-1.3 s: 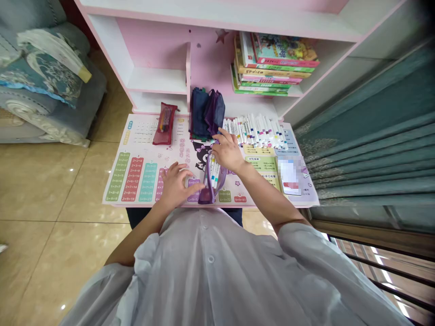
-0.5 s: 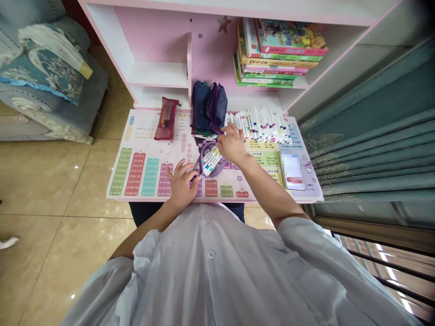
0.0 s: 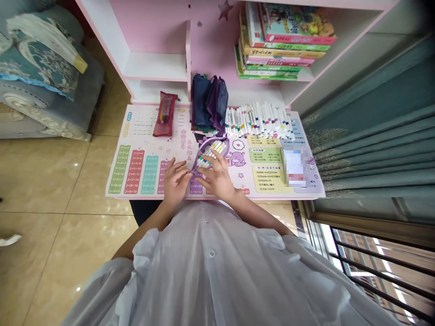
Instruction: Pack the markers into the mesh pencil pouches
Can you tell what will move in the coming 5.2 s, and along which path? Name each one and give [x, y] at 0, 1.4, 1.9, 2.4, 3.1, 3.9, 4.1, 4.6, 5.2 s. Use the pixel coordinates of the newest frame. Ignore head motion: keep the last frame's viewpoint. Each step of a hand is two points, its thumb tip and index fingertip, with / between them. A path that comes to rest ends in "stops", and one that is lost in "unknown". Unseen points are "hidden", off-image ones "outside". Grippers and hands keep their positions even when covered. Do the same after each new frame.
purple mesh pencil pouch: [210, 155] [202, 157] [201, 165] [201, 165] [202, 163] stops
left hand: [191, 173]/[191, 172] [186, 174]/[186, 175] [181, 175]/[181, 175] [180, 174]/[178, 176] stops
right hand: [195, 177]/[197, 173] [204, 162]/[203, 166] [210, 160]/[209, 163] [217, 157]/[215, 160] [226, 152]/[225, 155] [233, 150]/[232, 152] [235, 150]/[234, 152] [238, 149]/[236, 151] [234, 149]/[235, 151]

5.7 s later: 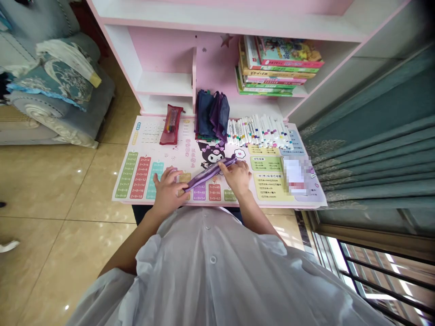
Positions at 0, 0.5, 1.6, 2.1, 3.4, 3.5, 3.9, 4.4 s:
purple mesh pencil pouch: [210, 172] [208, 171] [167, 151] [154, 124] [168, 122] stops
navy mesh pencil pouch: [204, 112] [204, 112] [204, 112] [204, 112] [204, 112] [205, 102] [216, 104] [225, 137]
red mesh pencil pouch: [171, 125] [171, 125] [171, 125] [171, 113] [184, 122] stops
left hand: [188, 190]/[188, 189] [198, 193]/[198, 196] [165, 151]/[165, 158] [154, 123]/[151, 131] [204, 117]/[200, 118] [216, 120]/[212, 118] [224, 123]/[228, 123] [207, 134]/[211, 133]
right hand: [219, 164]/[225, 174] [208, 175]/[211, 182] [175, 151]/[174, 155] [162, 126]/[160, 128] [203, 160]/[201, 159] [214, 165]/[212, 164] [229, 168]/[227, 167] [239, 155]/[243, 144]

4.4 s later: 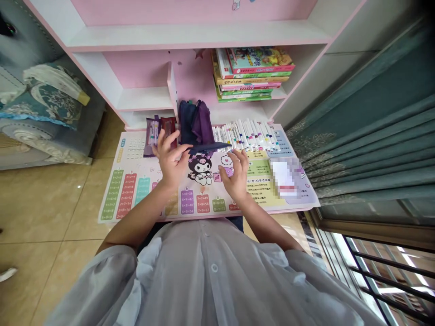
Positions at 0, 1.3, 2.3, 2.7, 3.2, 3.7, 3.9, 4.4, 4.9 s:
navy mesh pencil pouch: [208, 148] [206, 181] [209, 180] [209, 179] [210, 178] [196, 186] stops
left hand: [186, 149]/[191, 147] [177, 194]/[179, 193] [179, 195]/[180, 195] [180, 195]/[180, 196] [181, 197]/[182, 197] [176, 196]/[176, 196] [175, 197]/[175, 197] stops
right hand: [222, 166]/[225, 154] [180, 197]/[185, 196] [183, 193]/[184, 196] [184, 193]/[185, 197] [186, 194]/[187, 199] [195, 185]/[197, 189] [199, 182]/[200, 187] [202, 179]/[204, 184] [207, 177]/[208, 181]

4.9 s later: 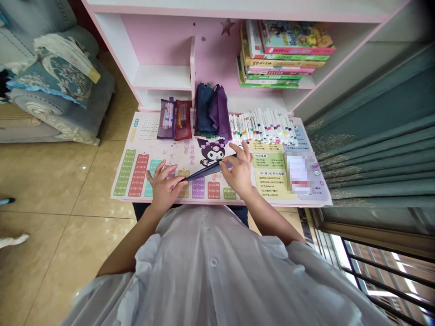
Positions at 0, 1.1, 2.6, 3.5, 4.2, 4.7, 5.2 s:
navy mesh pencil pouch: [209, 169] [208, 170] [212, 170] [213, 169] [216, 171] [208, 178] [208, 176]
left hand: [186, 180]/[184, 179] [181, 178]/[179, 178] [187, 180]/[184, 180] [203, 192]/[196, 194] [207, 194]/[199, 194] [206, 173]/[201, 179] [195, 171]/[195, 175]
right hand: [223, 162]/[222, 167] [237, 160]/[236, 163] [237, 159]/[239, 162] [219, 166]/[222, 168] [218, 171]/[220, 175] [210, 174]/[213, 182] [217, 170]/[218, 176]

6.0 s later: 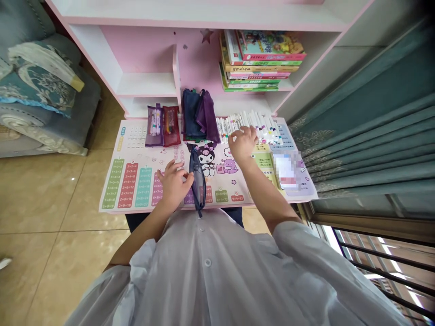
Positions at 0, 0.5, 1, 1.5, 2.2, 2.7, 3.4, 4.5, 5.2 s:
white marker with pink cap: hidden hidden [234, 132] [211, 149] [200, 174] [197, 178] hidden hidden hidden
white marker: hidden hidden hidden hidden hidden hidden [229, 134] [198, 170] [198, 173]
right hand: [233, 136]/[230, 138] [233, 130]/[237, 131] [231, 127]/[235, 131] [215, 164]/[216, 168] [198, 181]/[201, 182] [219, 151]/[219, 153] [226, 132]/[232, 134] [203, 180]/[204, 184] [198, 179]/[200, 180]

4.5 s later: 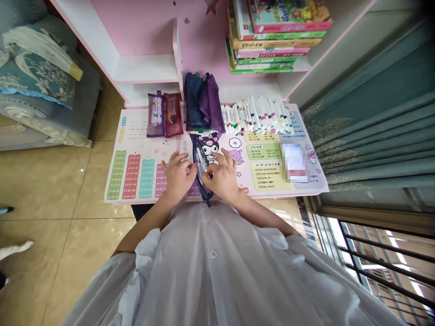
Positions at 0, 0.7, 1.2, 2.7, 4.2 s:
white marker: [201, 161] [201, 165] [200, 170] hidden hidden
white marker: hidden hidden hidden [241, 124] [201, 162]
right hand: [206, 172]/[207, 176] [201, 171]/[203, 172] [250, 120]/[252, 122] [241, 133]/[240, 135] [206, 169]/[207, 174]

